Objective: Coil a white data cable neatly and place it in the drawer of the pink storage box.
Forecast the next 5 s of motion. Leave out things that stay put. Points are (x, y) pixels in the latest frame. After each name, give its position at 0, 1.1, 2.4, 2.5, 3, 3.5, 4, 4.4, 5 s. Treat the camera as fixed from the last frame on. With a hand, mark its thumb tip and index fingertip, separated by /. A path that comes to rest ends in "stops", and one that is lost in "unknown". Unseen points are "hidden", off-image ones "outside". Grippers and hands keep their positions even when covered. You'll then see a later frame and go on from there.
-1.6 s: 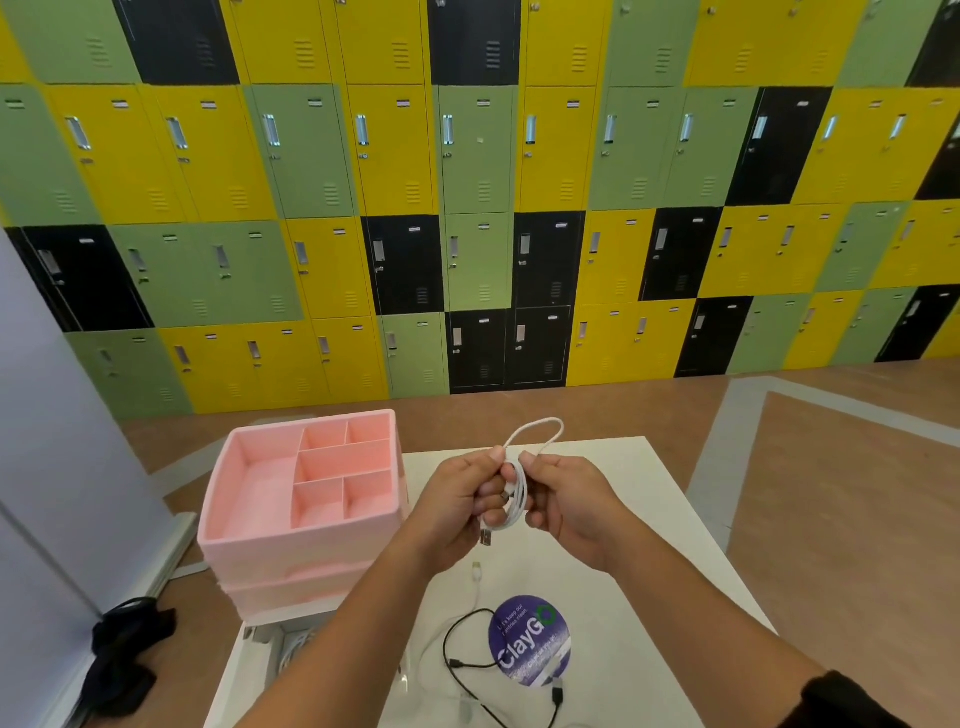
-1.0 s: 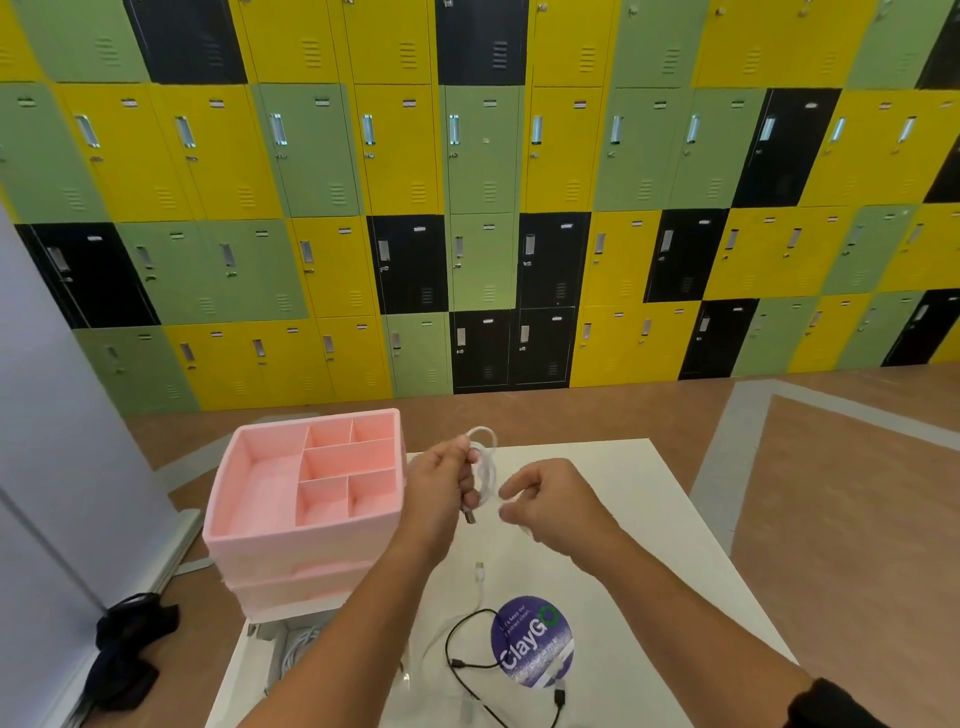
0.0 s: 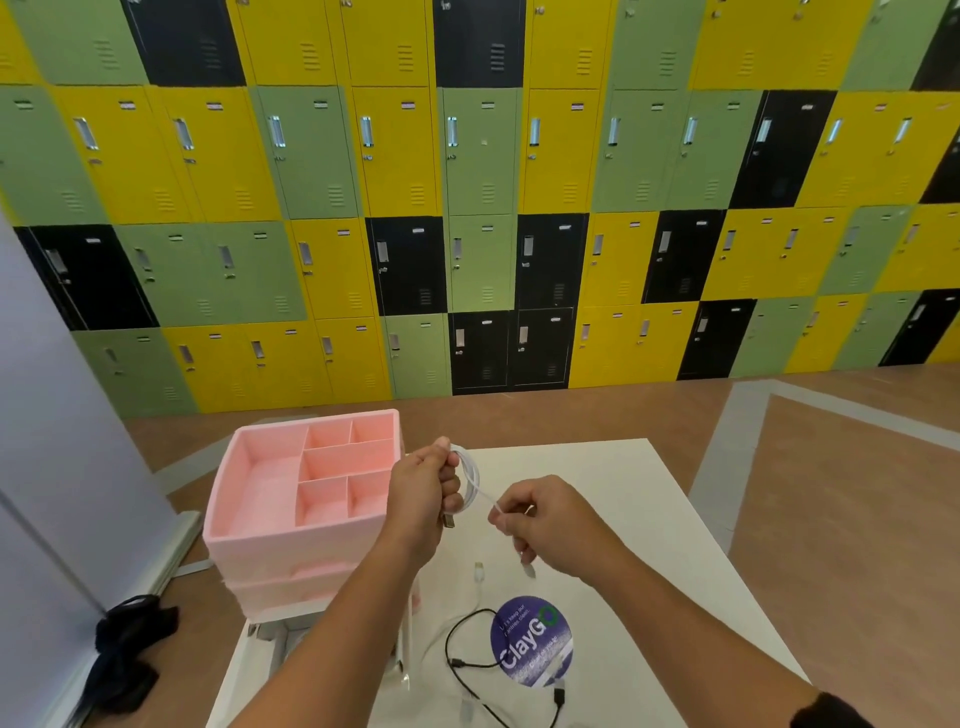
white USB cable: (468, 480) (501, 474) (477, 471) (476, 469) (469, 461) (479, 490) (466, 468) (487, 464) (492, 457)
left hand: (444, 442)/(456, 464) (485, 434)/(496, 461) (448, 435)/(468, 459) (447, 433)/(467, 458) (436, 437)/(459, 449) (475, 454)/(487, 479) (452, 435)/(461, 463) (470, 436)/(487, 462) (478, 435)/(498, 448)
right hand: (499, 513)/(494, 522) (514, 435)/(505, 438) (503, 510)/(472, 484) (493, 485)/(470, 485) (480, 473)/(466, 466) (494, 473)/(488, 482) (502, 473)/(489, 480) (507, 461)/(494, 453) (479, 466)/(467, 462)

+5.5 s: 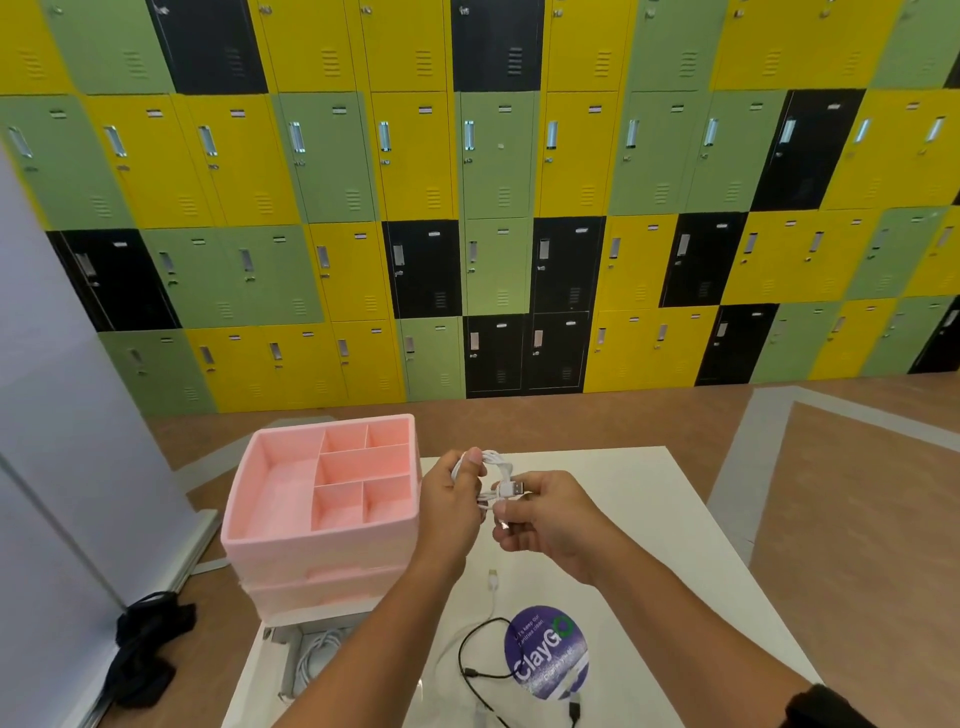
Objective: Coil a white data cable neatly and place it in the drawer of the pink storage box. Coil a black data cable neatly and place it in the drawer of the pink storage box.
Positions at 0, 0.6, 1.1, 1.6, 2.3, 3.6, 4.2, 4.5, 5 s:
white USB cable: (495, 480) (489, 455) (499, 468) (481, 483) (317, 619) (313, 659) (325, 662) stops
black USB cable: (468, 681) (468, 681) (468, 681) (468, 681) (468, 681) (468, 681) (480, 694) (505, 699) (525, 636)
white data cable: (459, 636) (459, 636) (459, 636) (459, 636) (459, 636) (459, 636) (459, 636) (520, 722) (495, 650)
left hand: (475, 449)/(492, 467) (471, 431)/(487, 444) (483, 441)/(498, 456) (467, 460)/(476, 481) (318, 621)/(321, 627) (310, 667)/(310, 674) (484, 696)/(494, 685) (517, 710)/(528, 689) (517, 628)/(522, 612)
right hand: (493, 513)/(488, 497) (481, 456)/(476, 469) (486, 481)/(484, 472) (497, 490)/(482, 475) (346, 619)/(332, 602) (354, 665)/(321, 651) outside outside (559, 627)/(548, 624)

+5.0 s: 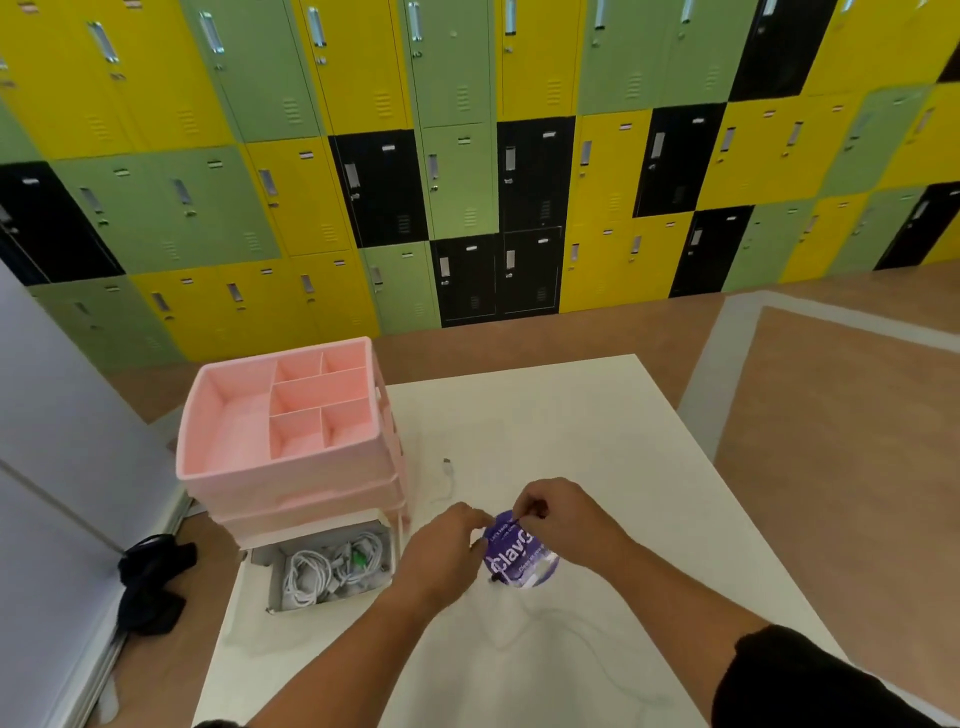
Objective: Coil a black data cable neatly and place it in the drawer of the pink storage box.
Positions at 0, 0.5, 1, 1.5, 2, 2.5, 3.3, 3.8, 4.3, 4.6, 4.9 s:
black USB cable: (497, 534) (519, 433) (530, 409) (511, 425) (473, 469) (482, 451) (491, 452) (467, 443) (474, 461) (490, 461) (488, 462)
white data cable: (468, 549) (514, 567) stops
left hand: (488, 528)/(493, 514) (473, 474)/(489, 500) (469, 446)/(484, 474) (474, 446)/(484, 472) (444, 395)/(459, 392) (479, 438)/(495, 462) (480, 436)/(491, 455) (446, 394)/(462, 398) (474, 430)/(490, 456) (483, 429)/(493, 447) (479, 427)/(491, 455)
right hand: (527, 524)/(516, 522) (578, 409)/(567, 406) (556, 402)/(541, 412) (524, 410)/(513, 420) (474, 471)/(460, 489) (489, 438)/(493, 447) (494, 422)/(486, 435) (479, 468)/(467, 493) (481, 427)/(493, 438) (494, 423)/(499, 433) (498, 424)/(506, 434)

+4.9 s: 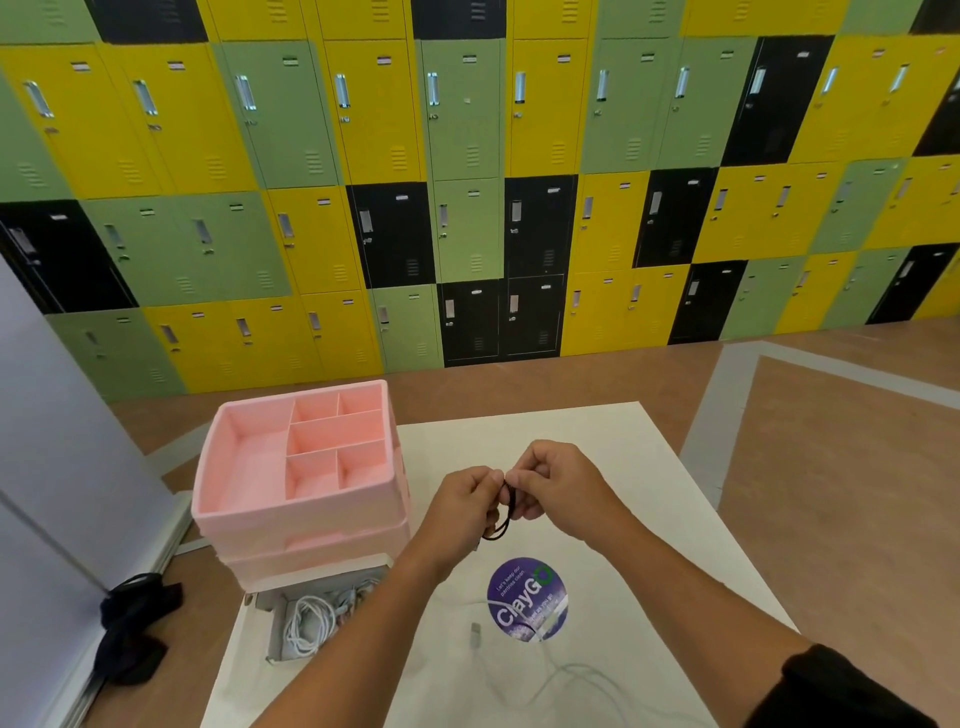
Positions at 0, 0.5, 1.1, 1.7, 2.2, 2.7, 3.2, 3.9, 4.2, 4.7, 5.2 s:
black USB cable: (501, 510) (496, 502) (498, 499) (498, 496) (484, 491) (493, 499) (494, 503) (492, 486) (490, 485) (490, 509) (491, 504)
left hand: (494, 474)/(505, 503) (487, 459)/(498, 488) (492, 460)/(501, 493) (499, 458)/(508, 474) (472, 454)/(481, 473) (491, 463)/(502, 472) (482, 464)/(492, 486) (483, 447)/(487, 469) (478, 447)/(484, 469) (496, 472)/(496, 488) (484, 474)/(488, 484)
right hand: (512, 472)/(520, 482) (516, 472)/(507, 475) (513, 481)/(500, 486) (513, 482)/(499, 483) (510, 496)/(490, 491) (514, 477)/(503, 476) (514, 474)/(497, 475) (505, 482)/(501, 469) (495, 480)/(500, 463) (503, 486)/(491, 479) (499, 481)/(501, 482)

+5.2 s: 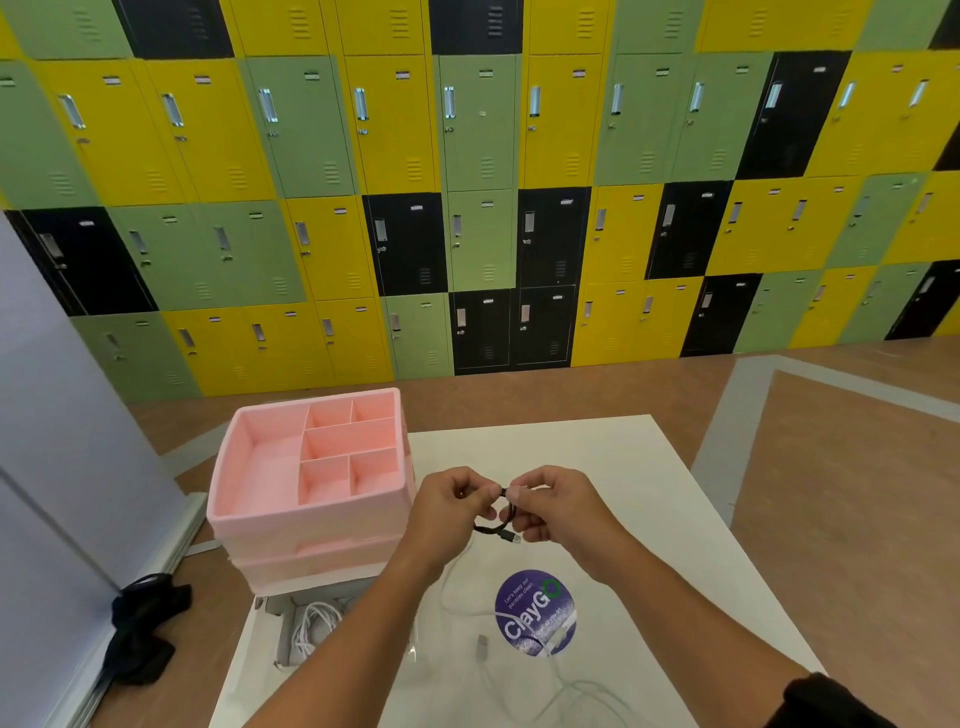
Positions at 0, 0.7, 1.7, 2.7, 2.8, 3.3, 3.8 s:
black USB cable: (501, 515) (486, 490) (479, 480) (495, 486) (493, 486) (437, 518) (330, 618)
left hand: (495, 485)/(499, 495) (470, 467)/(478, 477) (458, 448)/(467, 458) (480, 465)/(488, 474) (477, 463)/(485, 472) (429, 509)/(432, 504) (315, 626)/(306, 628)
right hand: (509, 492)/(511, 493) (507, 515)/(500, 514) (486, 522)/(487, 512) (480, 485)/(493, 466) (483, 488)/(492, 467) (458, 516)/(454, 506) (350, 612)/(348, 605)

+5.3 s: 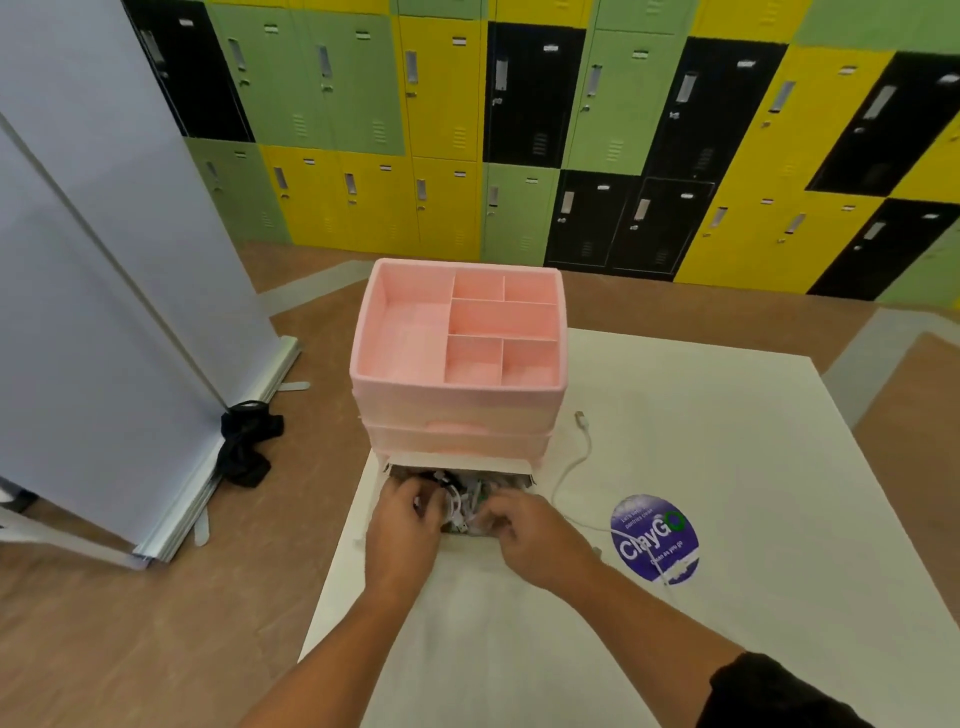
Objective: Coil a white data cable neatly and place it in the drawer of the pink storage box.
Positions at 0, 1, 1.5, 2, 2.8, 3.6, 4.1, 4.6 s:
white data cable: (622, 536) (608, 552) (618, 582) (710, 493) (711, 338) (827, 360) (767, 402) (742, 387)
white data cable: (756, 655) (756, 655) outside outside hidden hidden hidden hidden
left hand: (438, 492)/(441, 494) (663, 589)/(666, 570) (647, 582)/(656, 557) (709, 464)/(707, 476) (765, 338)/(774, 352) (749, 434)/(758, 469) (864, 412)/(877, 457) (796, 391)/(803, 432)
right hand: (511, 530)/(478, 528) (698, 638)/(709, 649) (707, 648)/(712, 653) (826, 597)/(806, 583) (856, 563)/(849, 536) outside (857, 413)/(820, 398) (824, 394)/(807, 369)

